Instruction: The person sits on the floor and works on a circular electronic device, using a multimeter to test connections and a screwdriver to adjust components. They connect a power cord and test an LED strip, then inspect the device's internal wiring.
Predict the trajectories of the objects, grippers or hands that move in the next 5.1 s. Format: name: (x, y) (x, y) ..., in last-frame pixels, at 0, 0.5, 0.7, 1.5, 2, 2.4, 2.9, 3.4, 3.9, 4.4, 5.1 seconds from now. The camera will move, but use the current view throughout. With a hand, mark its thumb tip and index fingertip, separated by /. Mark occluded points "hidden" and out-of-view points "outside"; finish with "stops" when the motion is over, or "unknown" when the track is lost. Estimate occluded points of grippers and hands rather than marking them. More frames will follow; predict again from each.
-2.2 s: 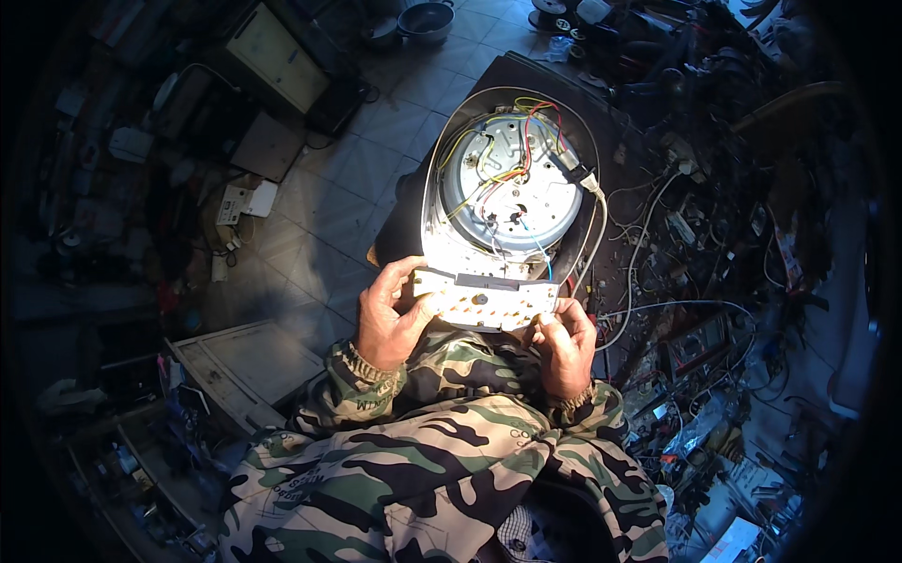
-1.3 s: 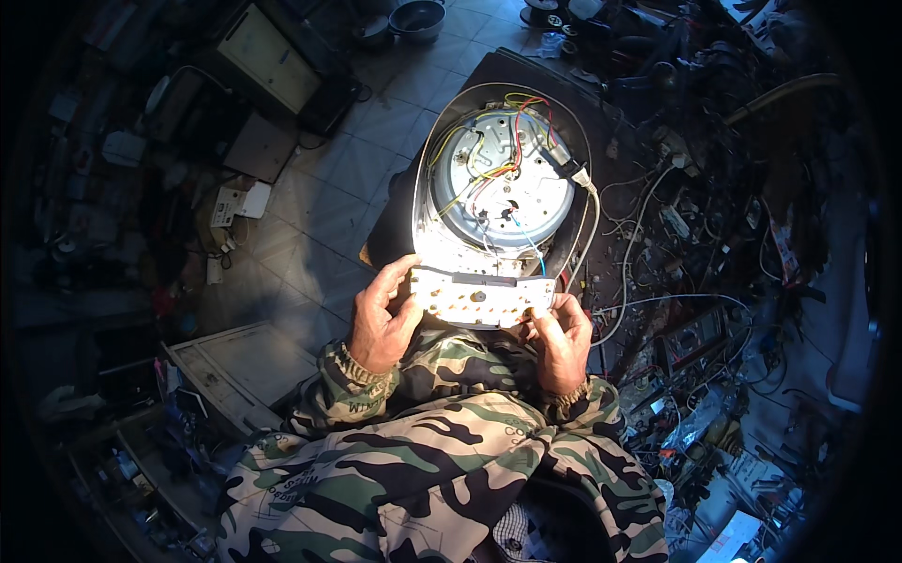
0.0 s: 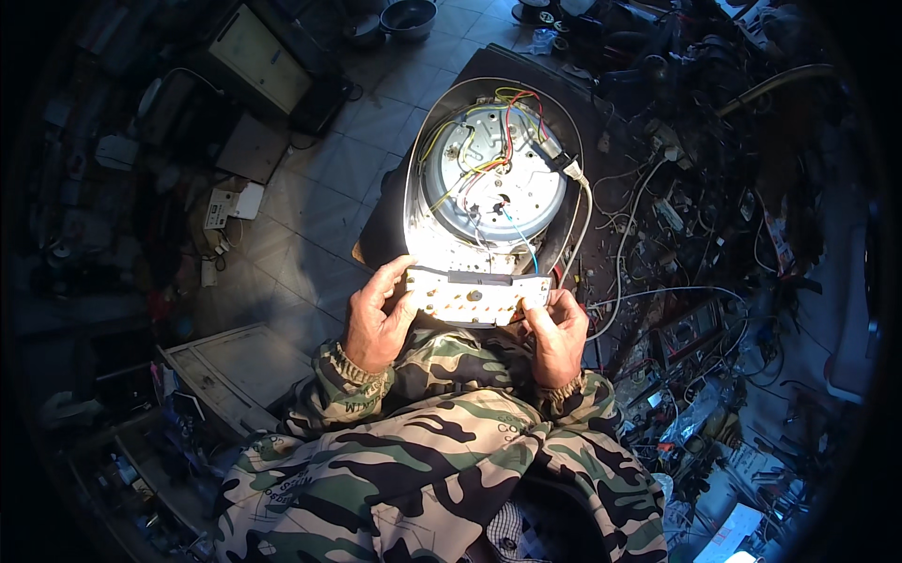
right hand: (530, 301)/(534, 304) (525, 305)/(533, 308) (521, 307)/(531, 309) (522, 313)/(527, 306) (519, 313)/(531, 305) (512, 313)/(530, 292) (492, 317)/(534, 280) (494, 316)/(538, 280) (502, 313)/(541, 280) (530, 307)/(542, 284) (527, 314)/(534, 290)

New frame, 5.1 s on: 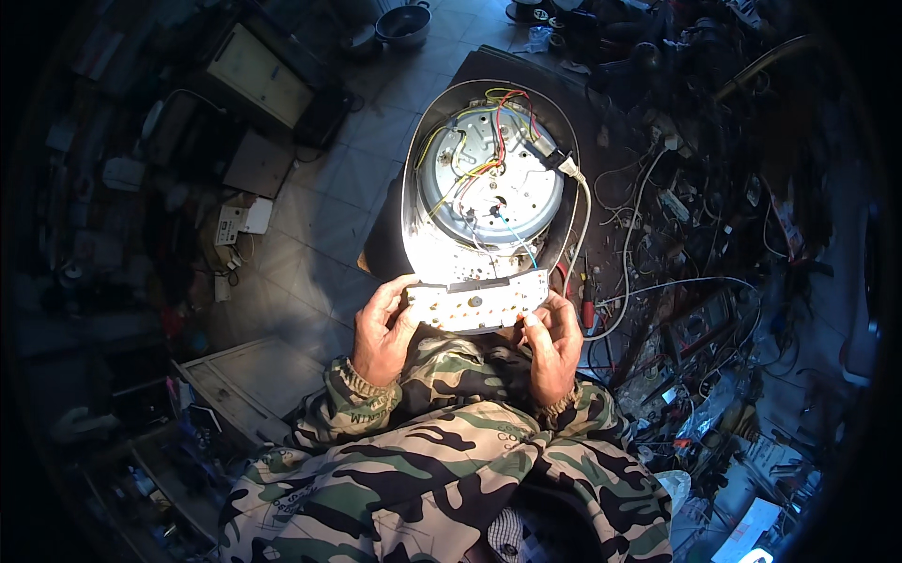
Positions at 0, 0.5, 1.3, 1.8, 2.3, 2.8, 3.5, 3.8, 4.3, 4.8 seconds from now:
white control circuit board with LEDs and gray bracket: (478, 303) (475, 306) (461, 303) (464, 299) (441, 300) (456, 298) (465, 310) (470, 309) (466, 303) (451, 306)
plug of white power cord: (671, 144) (671, 144) (671, 144) (671, 144) (671, 144) (675, 155) (702, 223) stops
left hand: (419, 307)/(418, 279) (416, 309)/(415, 282) (399, 302)/(402, 278) (397, 297)/(402, 273) (376, 291)/(385, 267) (387, 293)/(393, 268) (396, 304)/(404, 283) (397, 303)/(406, 282) (398, 282)/(411, 258) (382, 295)/(394, 271)
right hand: (530, 315)/(536, 291) (529, 320)/(534, 295) (525, 316)/(525, 297) (527, 312)/(526, 297) (574, 273)/(568, 271) (675, 172)/(686, 183) (698, 221)/(702, 226) (662, 313)/(659, 314) (541, 331)/(533, 325) (496, 346)/(500, 327)

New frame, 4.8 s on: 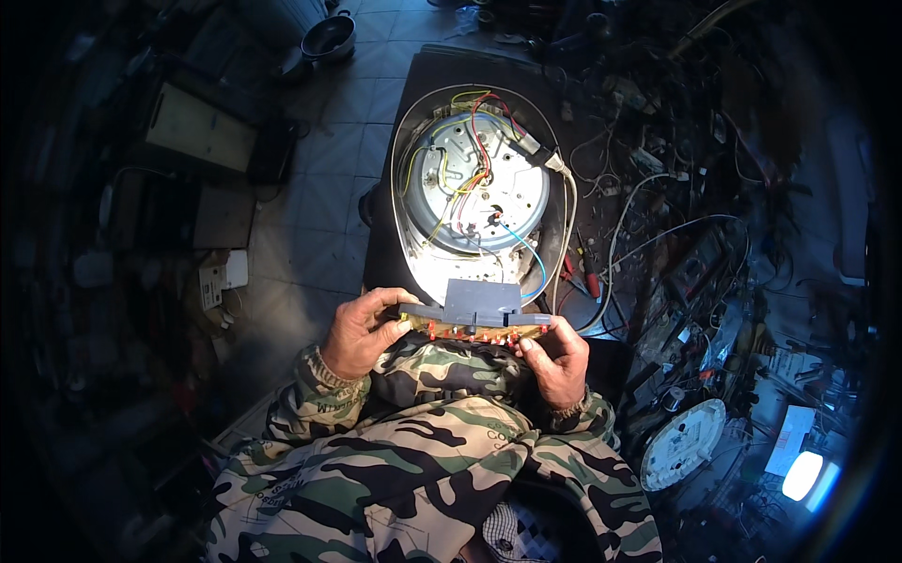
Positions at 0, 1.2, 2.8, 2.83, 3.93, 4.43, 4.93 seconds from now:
white control circuit board with LEDs and gray bracket: (475, 318) (460, 324) (435, 330) (432, 328) (439, 307) (445, 309) (456, 308)
left hand: (407, 328)/(412, 301) (463, 365)/(467, 323) (391, 330)/(420, 307) (388, 327)/(419, 306) (404, 306)/(415, 286) (418, 312)/(417, 297) (446, 312)/(432, 294)
right hand: (525, 342)/(524, 324) (475, 372)/(458, 332) (508, 293)/(512, 282) (509, 289)/(513, 278) (495, 283)/(494, 279) (498, 284)/(492, 281) (493, 288)/(484, 280)

